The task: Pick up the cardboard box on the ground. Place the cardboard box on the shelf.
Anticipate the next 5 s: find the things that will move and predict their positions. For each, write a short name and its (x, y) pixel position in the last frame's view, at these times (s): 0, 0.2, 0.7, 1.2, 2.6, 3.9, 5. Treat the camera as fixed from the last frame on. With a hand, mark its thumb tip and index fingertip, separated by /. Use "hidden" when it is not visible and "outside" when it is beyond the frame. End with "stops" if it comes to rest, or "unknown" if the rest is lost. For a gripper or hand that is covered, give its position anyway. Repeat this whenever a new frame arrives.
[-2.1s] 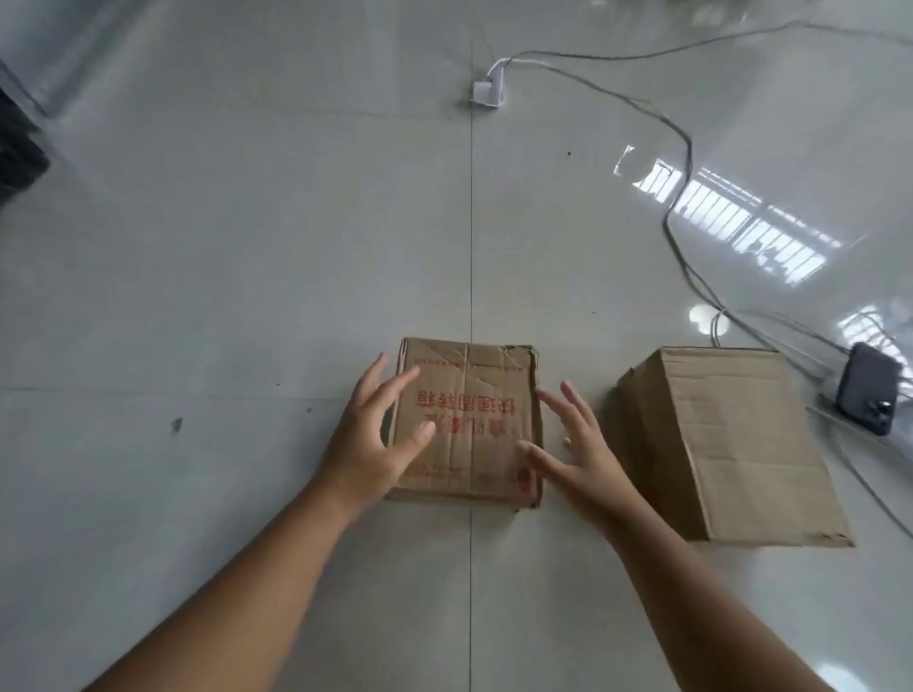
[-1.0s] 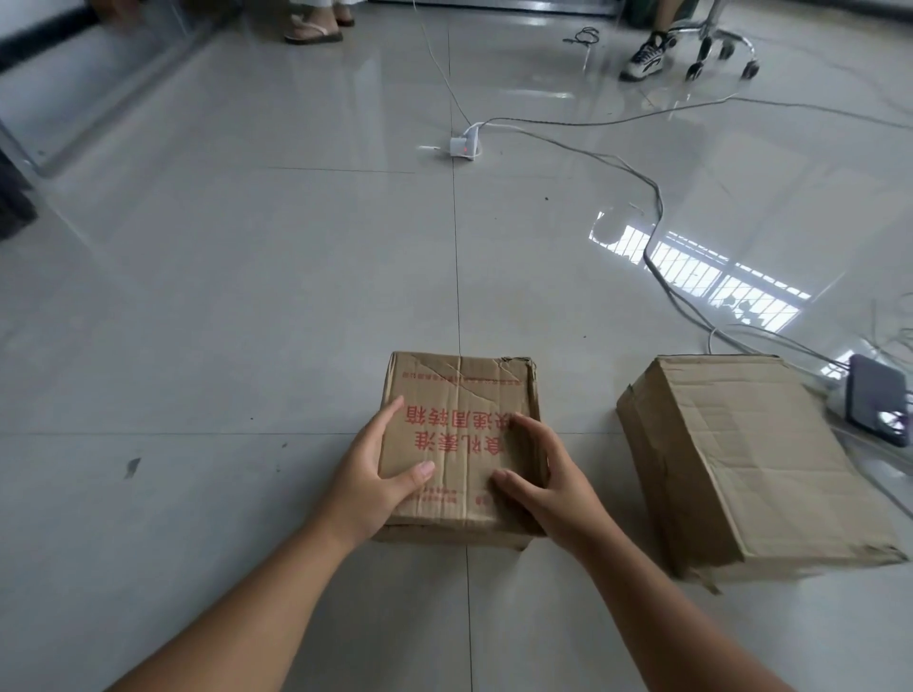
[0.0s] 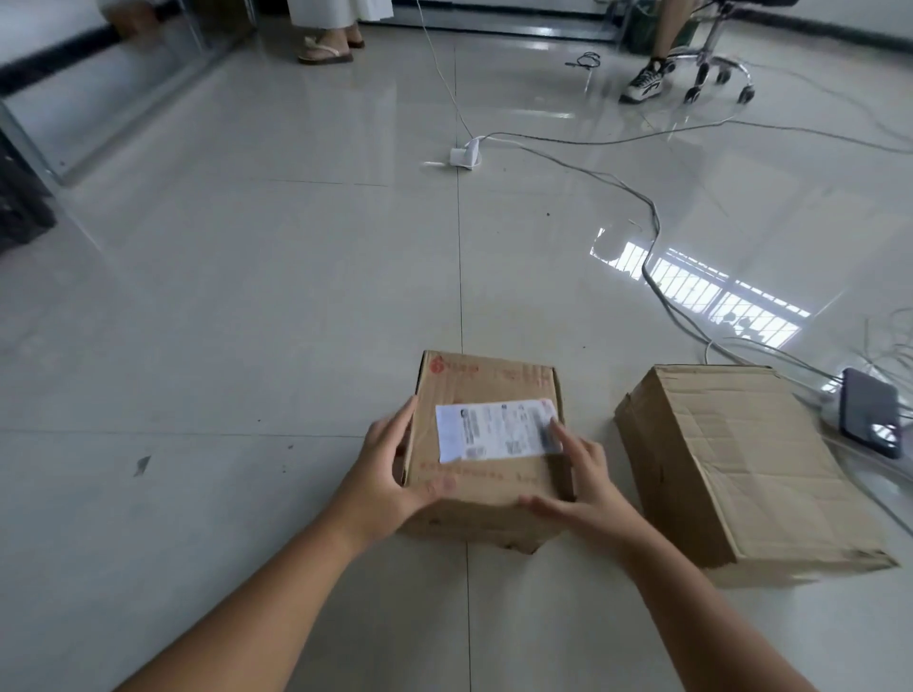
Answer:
left hand: (455, 483)/(422, 400) (452, 495)/(414, 408) (456, 500)/(417, 404) (455, 504)/(420, 410) unknown

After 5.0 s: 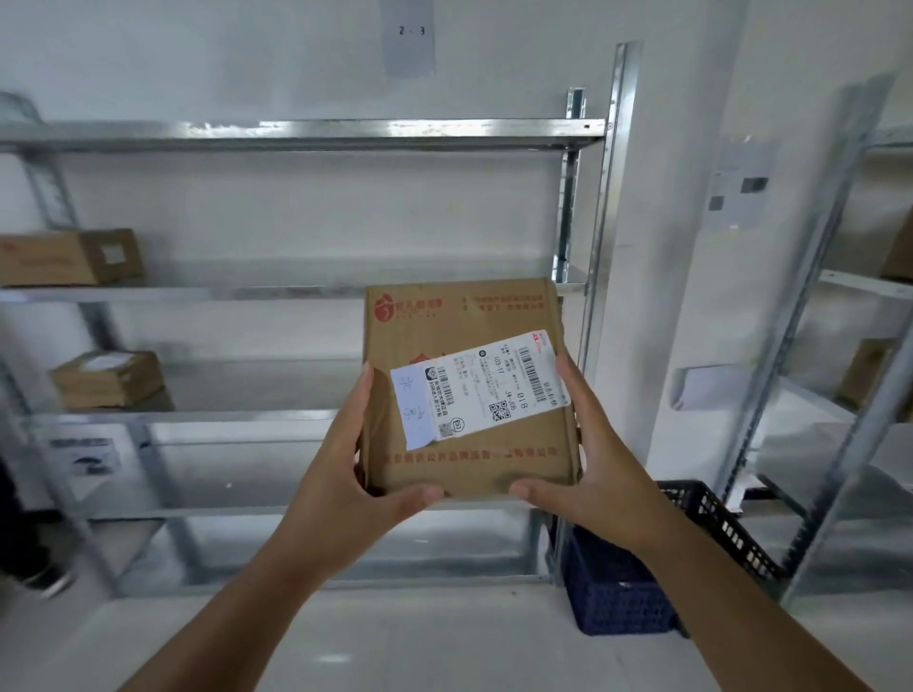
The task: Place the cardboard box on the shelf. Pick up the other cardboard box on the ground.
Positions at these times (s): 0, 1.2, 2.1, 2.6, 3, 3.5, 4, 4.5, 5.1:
cardboard box with red print: (468, 390) (490, 278) (518, 230) (509, 241) (508, 246) (512, 252) stops
left hand: (431, 498)/(379, 365) (470, 334)/(449, 256) (507, 248)/(500, 208) (502, 225)/(495, 214) (501, 222)/(482, 215) (500, 209)/(485, 191) (521, 211)/(505, 175) (497, 222)/(480, 177) (449, 250)/(438, 197)
right hand: (511, 496)/(555, 358) (512, 335)/(540, 255) (530, 246)/(545, 212) (525, 223)/(535, 212) (524, 219)/(533, 215) (532, 207)/(543, 190) (539, 212)/(548, 178) (524, 218)/(530, 179) (490, 244)/(514, 202)

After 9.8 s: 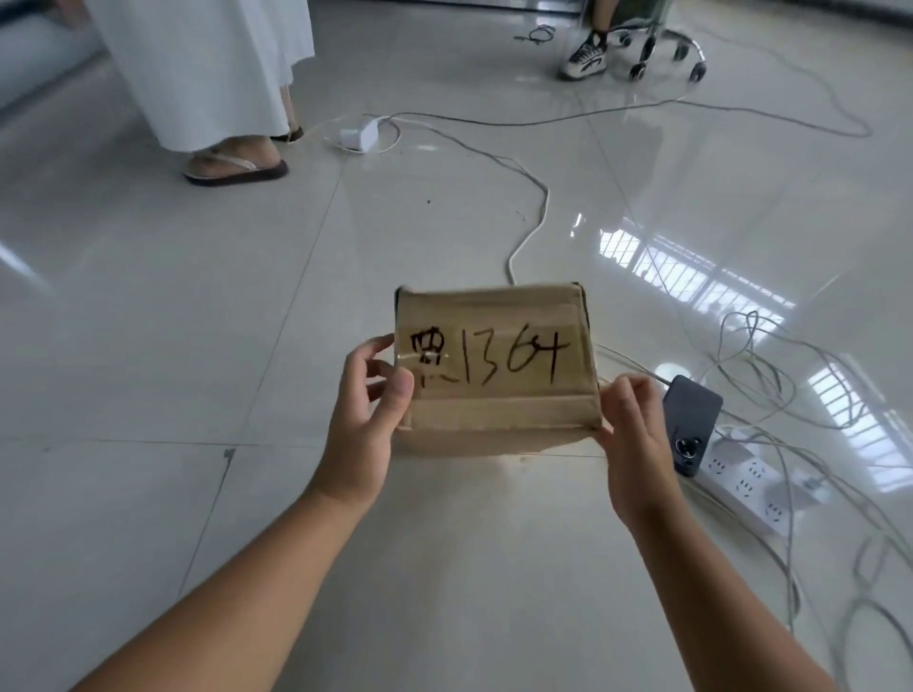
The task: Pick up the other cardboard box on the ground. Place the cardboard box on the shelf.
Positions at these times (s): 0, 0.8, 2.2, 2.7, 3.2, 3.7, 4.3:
plain cardboard box with handwritten 1364: (495, 368) (478, 440) (472, 444) (480, 425) (532, 144) hidden hidden
left hand: (409, 371)/(402, 346) (447, 498)/(415, 408) (455, 537)/(415, 417) (457, 552)/(393, 401) (573, 352)/outside unknown
right hand: (605, 384)/(601, 392) (521, 490)/(552, 404) (502, 519)/(538, 418) (525, 524)/(560, 388) (819, 250)/outside unknown

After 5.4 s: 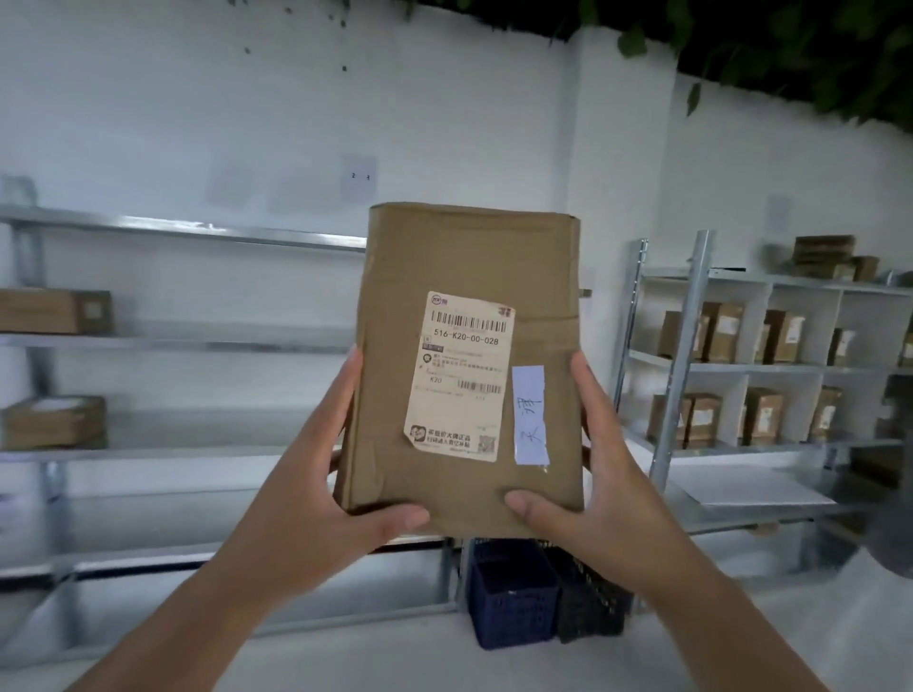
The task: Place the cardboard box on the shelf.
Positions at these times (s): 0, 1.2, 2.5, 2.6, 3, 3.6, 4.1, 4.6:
plain cardboard box with handwritten 1364: (466, 371) (395, 379) (416, 389) (421, 391) (429, 396) (416, 398) (410, 406) (410, 404)
left hand: (424, 522)/(357, 349) (377, 440)/(354, 352) (412, 405)/(404, 371) (417, 405)/(409, 372) (428, 408)/(420, 382) (414, 403)/(408, 382) (407, 413)/(402, 391) (407, 412)/(403, 391)
right hand: (504, 501)/(587, 355) (415, 421)/(443, 356) (424, 401)/(437, 379) (429, 403)/(441, 381) (437, 408)/(445, 388) (424, 407)/(431, 392) (418, 413)/(425, 400) (417, 410)/(424, 398)

